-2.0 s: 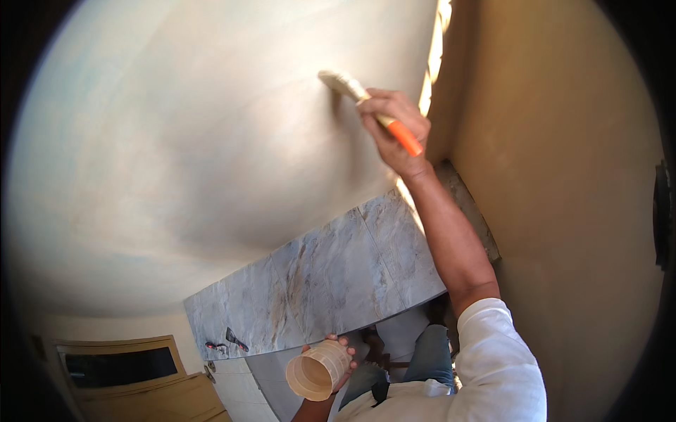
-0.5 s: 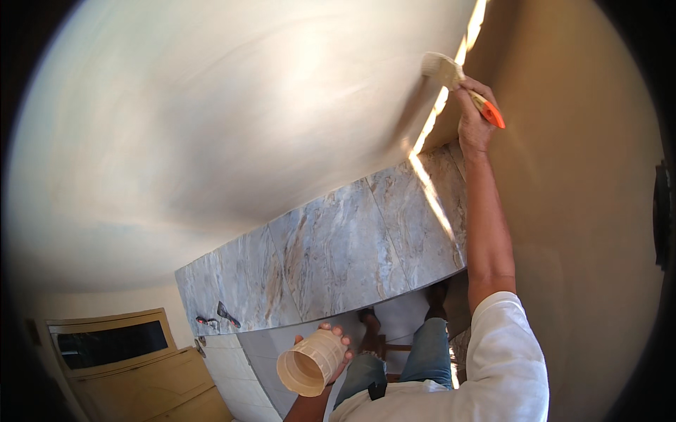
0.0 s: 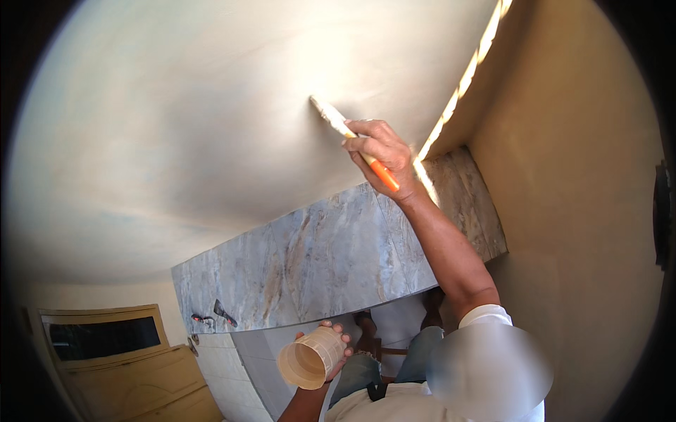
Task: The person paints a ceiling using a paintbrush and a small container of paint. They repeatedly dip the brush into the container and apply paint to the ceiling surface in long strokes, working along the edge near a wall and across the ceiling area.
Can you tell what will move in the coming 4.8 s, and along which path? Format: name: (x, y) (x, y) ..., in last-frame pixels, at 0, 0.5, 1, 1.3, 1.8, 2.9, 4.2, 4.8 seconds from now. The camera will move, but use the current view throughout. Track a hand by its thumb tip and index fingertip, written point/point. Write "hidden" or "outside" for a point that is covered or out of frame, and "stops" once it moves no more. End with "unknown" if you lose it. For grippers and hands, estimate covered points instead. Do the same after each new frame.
paintbrush with orange-tipped handle: (352, 139) (450, 189) (278, 327) (288, 323) (293, 319) (302, 298) (187, 64) outside
small plastic paint cup: (311, 358) (310, 314) (327, 293) (321, 301) (322, 305) (297, 294) (278, 329) (283, 345)
left hand: (297, 334)/(324, 325) (290, 302)/(312, 288) (293, 283)/(313, 273) (286, 290)/(306, 280) (284, 293)/(303, 283) (270, 282)/(289, 274) (265, 321)/(284, 309) (271, 332)/(287, 318)
right hand: (357, 140)/(355, 137) (470, 191)/(478, 178) (279, 332)/(273, 318) (286, 328)/(280, 317) (291, 327)/(284, 319) (308, 293)/(316, 286) (192, 71)/(170, 68) outside

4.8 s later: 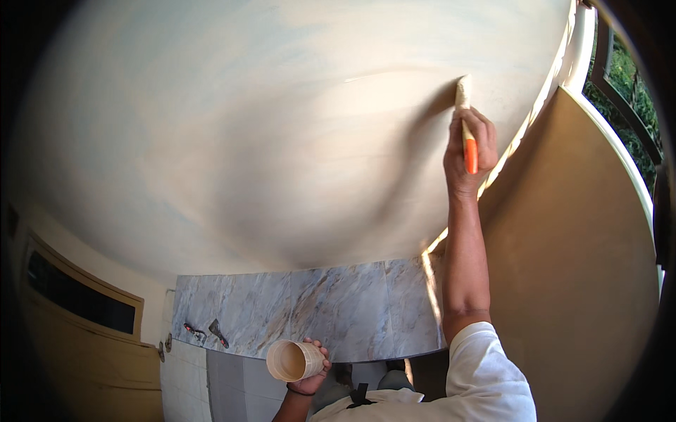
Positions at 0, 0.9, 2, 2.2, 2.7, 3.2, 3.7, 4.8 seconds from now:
paintbrush with orange-tipped handle: (466, 120) (414, 124) (513, 110) (350, 119) (512, 124) (436, 150) (472, 143) (537, 106)
small plastic paint cup: (294, 361) (322, 369) (329, 364) (321, 364) (303, 363) (319, 365) stops
left hand: (287, 349)/(304, 341) (315, 355)/(337, 347) (320, 354)/(342, 345) (311, 352)/(331, 344) (293, 351)/(313, 340) (311, 351)/(333, 341) (316, 351)/(334, 341) (317, 352)/(337, 342)
right hand: (459, 117)/(461, 111) (415, 123)/(419, 115) (504, 106)/(509, 101) (347, 133)/(341, 116) (506, 123)/(512, 119) (431, 152)/(436, 148) (467, 150)/(469, 140) (531, 101)/(536, 97)

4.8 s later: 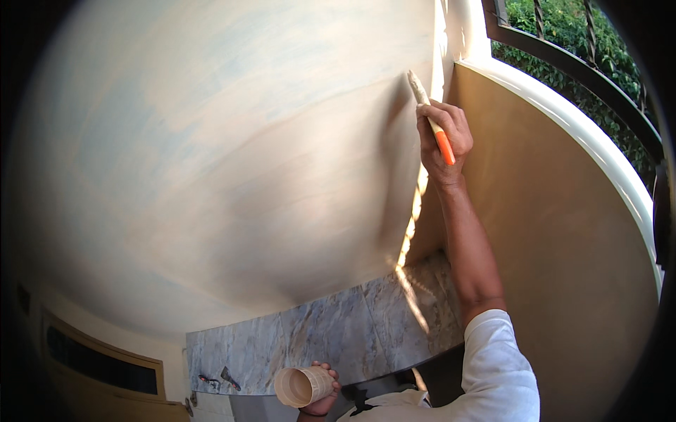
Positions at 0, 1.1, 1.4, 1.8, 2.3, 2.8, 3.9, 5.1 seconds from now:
paintbrush with orange-tipped handle: (429, 113) (449, 117) (312, 200) (456, 156) (459, 164) (394, 194) (459, 130) (337, 207)
small plastic paint cup: (303, 385) (302, 390) (302, 391) (302, 400) (300, 399) (301, 396) (306, 394) (275, 393)
left hand: (297, 374)/(313, 363) (297, 378)/(313, 367) (297, 380)/(312, 368) (297, 392)/(309, 379) (297, 387)/(309, 375) (297, 385)/(311, 373) (302, 382)/(317, 371) (269, 378)/(284, 371)
right hand: (423, 110)/(424, 105) (441, 115)/(441, 110) (317, 197)/(312, 196) (449, 154)/(450, 152) (454, 163)/(456, 162) (388, 201)/(389, 197) (450, 130)/(450, 125) (336, 212)/(335, 209)

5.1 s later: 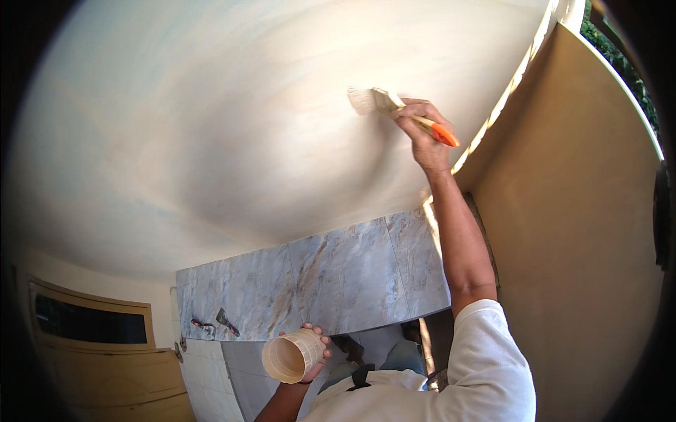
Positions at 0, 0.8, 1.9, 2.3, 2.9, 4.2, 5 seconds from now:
paintbrush with orange-tipped handle: (401, 111) (321, 137) (381, 78) (486, 89) (500, 73) (454, 30) (498, 121)
small plastic paint cup: (293, 356) (284, 363) (281, 352) (281, 359) (278, 361) (297, 364) (295, 372)
left hand: (284, 336)/(304, 326) (278, 347)/(295, 337) (275, 336)/(290, 323) (276, 343)/(290, 330) (273, 346)/(287, 333) (290, 349)/(305, 333) (290, 358)/(304, 343)
right hand: (399, 118)/(400, 113) (322, 147)/(317, 145) (374, 84)/(379, 80) (477, 84)/(481, 82) (488, 66)/(490, 63) (448, 28)/(452, 27) (490, 122)/(494, 121)

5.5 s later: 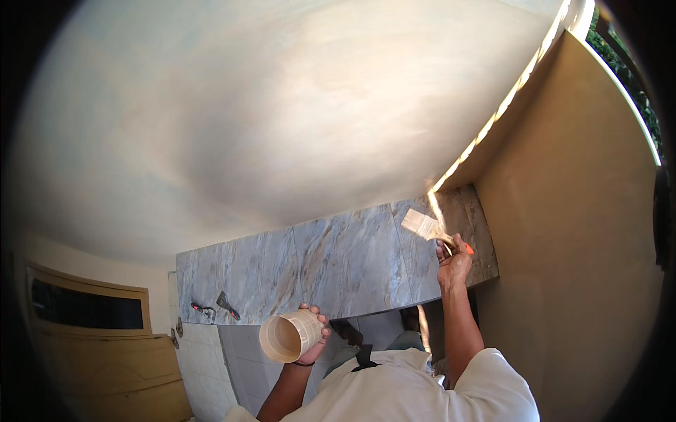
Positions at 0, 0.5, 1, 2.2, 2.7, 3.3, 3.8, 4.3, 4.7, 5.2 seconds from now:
paintbrush with orange-tipped handle: (437, 232) (430, 238) (381, 204) (241, 82) (282, 52) (158, 152) (240, 68) (342, 59) (202, 101) (118, 180)
small plastic paint cup: (290, 334) (286, 335) (263, 330) (228, 332) (243, 341) (201, 327) (204, 312) (197, 312) (195, 308) (190, 302)
left hand: (286, 320)/(302, 306) (281, 321)/(297, 309) (255, 319)/(271, 306) (223, 323)/(235, 309) (239, 332)/(250, 319) (196, 319)/(205, 307) (198, 306)/(208, 295) (191, 305)/(200, 295) (190, 301)/(199, 291) (184, 294)/(191, 283)
right hand: (457, 236)/(453, 236) (443, 259)/(439, 253) (379, 223)/(372, 226) (236, 80)/(227, 97) (285, 44)/(268, 61) (158, 162)/(169, 174) (235, 70)/(269, 77) (336, 61)/(338, 73) (199, 102)/(198, 112) (116, 184)/(119, 187)

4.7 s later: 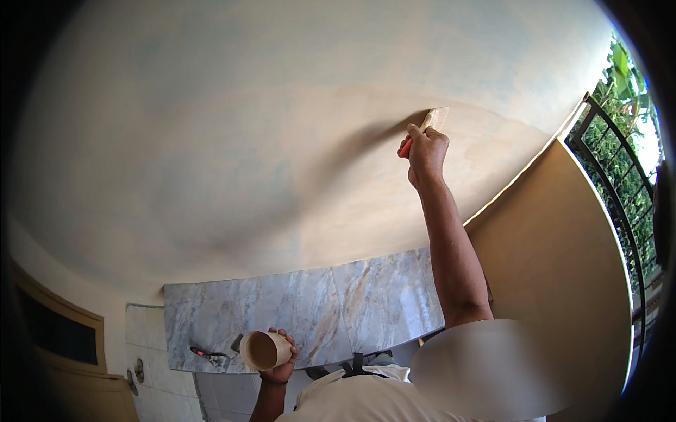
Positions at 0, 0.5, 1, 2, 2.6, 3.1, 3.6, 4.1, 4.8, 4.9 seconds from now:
paintbrush with orange-tipped handle: (424, 130) (272, 149) (416, 121) (378, 117) (341, 161) (526, 160) (486, 150) (434, 174) (428, 296) (428, 296)
small plastic paint cup: (265, 350) (262, 344) (269, 357) (266, 369) (282, 378) (329, 368) (357, 353) (351, 356) (329, 353) (327, 349)
left hand: (254, 343)/(270, 329) (250, 335)/(265, 319) (257, 350)/(271, 336) (253, 363)/(266, 347) (269, 371)/(283, 354) (319, 360)/(333, 343) (352, 345)/(363, 328) (344, 349)/(358, 332) (319, 349)/(334, 333) (317, 346)/(333, 330)
right hand: (410, 127)/(411, 135) (266, 153)/(263, 159) (433, 124)/(420, 120) (389, 120)/(375, 113) (348, 164)/(344, 153) (524, 156)/(521, 153) (491, 157)/(485, 149) (440, 180)/(435, 169) (434, 300)/(423, 292) (441, 308)/(424, 290)

